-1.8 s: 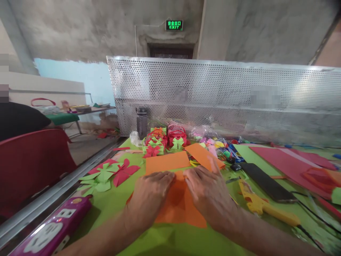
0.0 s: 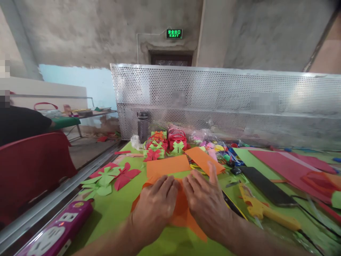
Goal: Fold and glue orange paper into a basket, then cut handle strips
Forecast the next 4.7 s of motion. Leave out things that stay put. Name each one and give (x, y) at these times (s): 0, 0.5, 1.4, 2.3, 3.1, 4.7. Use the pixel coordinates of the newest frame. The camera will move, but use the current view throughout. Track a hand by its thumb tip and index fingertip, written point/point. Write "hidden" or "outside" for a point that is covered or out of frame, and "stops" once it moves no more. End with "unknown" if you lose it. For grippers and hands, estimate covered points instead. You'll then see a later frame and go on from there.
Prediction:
large creased orange paper sheet: (179, 206) (174, 233) outside (181, 207) (174, 222) (154, 205)
left hand: (173, 190)/(177, 186) (175, 188)/(171, 196) (179, 207)/(175, 214) (170, 175)/(178, 174) (189, 195)/(191, 190) (156, 168)/(168, 160)
right hand: (190, 187)/(185, 181) (193, 192)/(198, 205) (190, 212)/(199, 213) (199, 180)/(192, 188) (186, 194)/(177, 189) (184, 167)/(177, 187)

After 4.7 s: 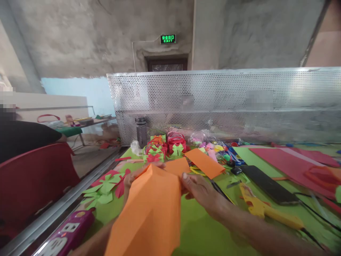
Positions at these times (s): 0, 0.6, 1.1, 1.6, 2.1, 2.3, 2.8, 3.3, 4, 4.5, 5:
large creased orange paper sheet: (152, 212) (169, 184) (163, 199) (161, 202) (162, 219) (169, 225) (166, 247) outside outside stops
left hand: (152, 174)/(164, 166) (149, 168)/(156, 162) (150, 176)/(160, 164) (153, 180)/(162, 167) (156, 185)/(165, 184) (160, 187)/(171, 187) (170, 201)/(169, 209) (162, 207)/(168, 212) (165, 221)/(172, 226) (166, 221)/(171, 223) (162, 229)/(169, 224)
right hand: (180, 172)/(175, 192) (181, 198)/(186, 165) (184, 212)/(176, 175) (178, 210)/(175, 180) (183, 197)/(182, 164) (188, 178)/(181, 176) (176, 205)/(178, 200) (194, 211)/(190, 213) (188, 206)/(186, 212) (189, 209)/(187, 215) (193, 210)/(189, 213)

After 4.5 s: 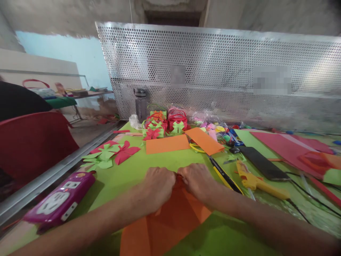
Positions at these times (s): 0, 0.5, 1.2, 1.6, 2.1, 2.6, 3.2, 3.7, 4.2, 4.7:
large creased orange paper sheet: (168, 217) (168, 216) (169, 215) (172, 211) (170, 209) (170, 206) (177, 205) (184, 199) (181, 203) (180, 202)
left hand: (163, 186)/(167, 188) (159, 192)/(166, 189) (162, 180)/(165, 183) (158, 179)/(161, 184) (157, 176)/(161, 182) (157, 176)/(160, 182) (163, 170)/(167, 177) (170, 159)/(163, 172) (162, 168)/(167, 175) (165, 171)/(168, 178)
right hand: (185, 178)/(182, 183) (189, 179)/(185, 181) (187, 179)/(184, 183) (183, 173)/(182, 181) (184, 170)/(184, 179) (191, 169)/(190, 178) (186, 172)/(191, 182) (186, 167)/(192, 177) (187, 169)/(192, 178) (187, 172)/(183, 178)

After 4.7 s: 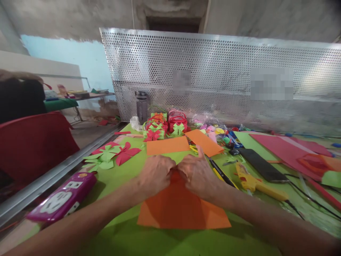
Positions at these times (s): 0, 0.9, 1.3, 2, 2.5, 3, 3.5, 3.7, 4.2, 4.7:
large creased orange paper sheet: (180, 203) (177, 193) (177, 198) (184, 197) (183, 199) (175, 194) (169, 203) (168, 204) (170, 191) (167, 186)
left hand: (165, 172)/(169, 178) (160, 167)/(162, 175) (161, 170)/(166, 176) (164, 167)/(168, 171) (166, 168)/(172, 165) (162, 164)/(163, 173) (169, 174)/(169, 178) (166, 171)/(168, 175) (168, 163)/(172, 161) (167, 158)/(175, 155)
right hand: (188, 173)/(184, 179) (193, 165)/(194, 174) (184, 167)/(184, 173) (184, 166)/(189, 177) (186, 168)/(187, 177) (186, 163)/(188, 173) (188, 174)/(182, 179) (187, 168)/(185, 175) (191, 178)/(185, 183) (175, 185)/(175, 181)

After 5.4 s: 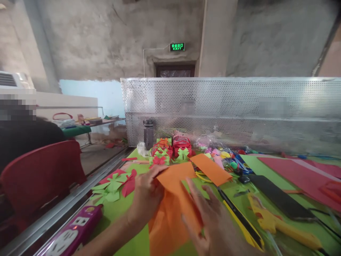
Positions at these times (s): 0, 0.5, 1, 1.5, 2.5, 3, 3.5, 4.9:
large creased orange paper sheet: (173, 210) (170, 206) (170, 206) (168, 209) (167, 212) (167, 212) (167, 213) (174, 206)
left hand: (162, 179)/(171, 168) (157, 178)/(171, 169) (163, 178)/(173, 171) (165, 178)/(173, 173) (166, 180)/(171, 174) (169, 181)/(173, 177) (166, 180)/(173, 179) (163, 183)/(172, 182)
right hand: (189, 212)/(190, 175) (192, 226)/(174, 194) unknown

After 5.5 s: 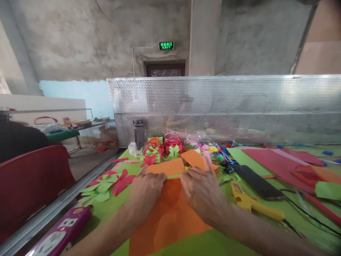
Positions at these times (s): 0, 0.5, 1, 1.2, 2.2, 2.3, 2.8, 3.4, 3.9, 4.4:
large creased orange paper sheet: (169, 217) (177, 222) (180, 224) (183, 216) (184, 210) (185, 209) (184, 208) (182, 211) (181, 211) (178, 189)
left hand: (158, 179)/(160, 189) (163, 186)/(165, 193) (166, 188)/(169, 195) (165, 189)/(168, 186) unknown
right hand: (189, 179)/(185, 187) (188, 187)/(186, 194) (186, 189)/(183, 194) (187, 181)/(184, 187) (187, 186)/(181, 191) (187, 186)/(179, 189) (188, 186)/(181, 190) (186, 187)/(179, 192) (183, 182)/(178, 188) (192, 158)/(188, 148)

